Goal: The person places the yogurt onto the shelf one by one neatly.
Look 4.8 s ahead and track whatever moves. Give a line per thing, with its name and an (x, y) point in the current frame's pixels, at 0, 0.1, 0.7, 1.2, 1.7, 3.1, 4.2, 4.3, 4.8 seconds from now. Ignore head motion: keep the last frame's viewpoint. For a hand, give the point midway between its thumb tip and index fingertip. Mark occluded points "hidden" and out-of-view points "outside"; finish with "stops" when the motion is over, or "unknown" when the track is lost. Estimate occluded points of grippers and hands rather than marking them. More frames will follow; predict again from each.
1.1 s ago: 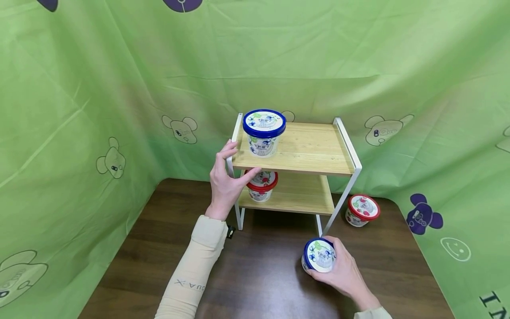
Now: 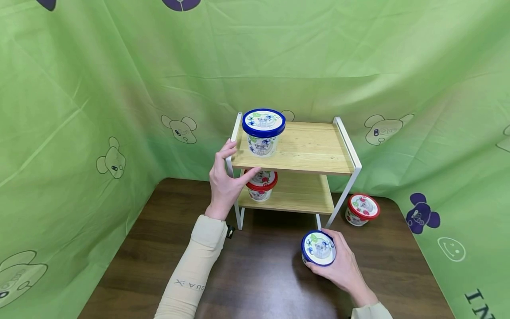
yogurt cup with blue lid: (318, 249) (318, 249) (315, 247) (315, 246) (313, 243) (313, 235) (318, 226) (319, 225) (320, 222)
right hand: (320, 248) (320, 248) (316, 246) (317, 243) (316, 240) (315, 233) (322, 224) (323, 223) (324, 220)

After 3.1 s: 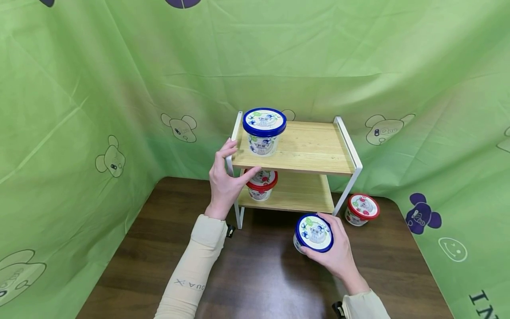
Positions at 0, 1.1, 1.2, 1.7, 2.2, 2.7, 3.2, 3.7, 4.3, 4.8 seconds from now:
yogurt cup with blue lid: (313, 235) (318, 226) (319, 225) (320, 222) (321, 219) (321, 217) (321, 215) (322, 214) (322, 209) (324, 203)
right hand: (315, 233) (322, 224) (323, 223) (324, 220) (326, 217) (326, 215) (325, 215) (325, 214) (326, 209) (328, 202)

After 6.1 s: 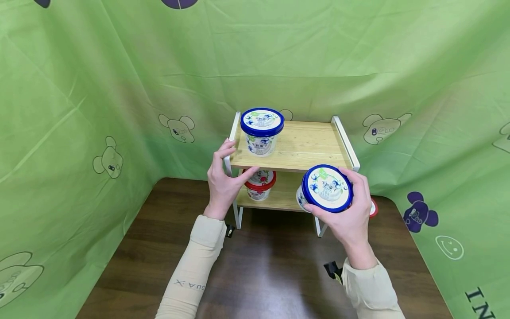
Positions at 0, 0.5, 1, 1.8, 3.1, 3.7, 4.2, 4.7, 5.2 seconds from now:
yogurt cup with blue lid: (326, 190) (328, 182) (329, 178) (333, 171) (335, 155) (336, 144) (334, 139) (332, 135) (330, 132)
right hand: (330, 189) (332, 179) (333, 174) (338, 167) (340, 148) (340, 136) (339, 134) (337, 132) (334, 128)

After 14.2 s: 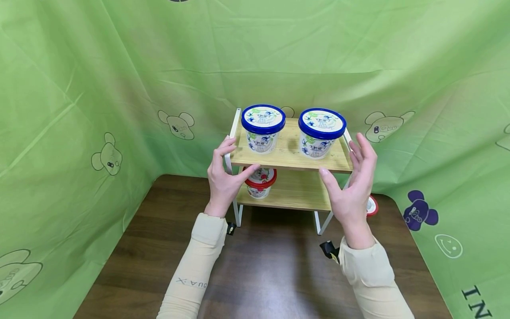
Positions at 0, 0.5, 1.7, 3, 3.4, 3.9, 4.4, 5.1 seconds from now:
right hand: (348, 152) (353, 158) (364, 165) (382, 167) (385, 169) (386, 172) (386, 175) (383, 180)

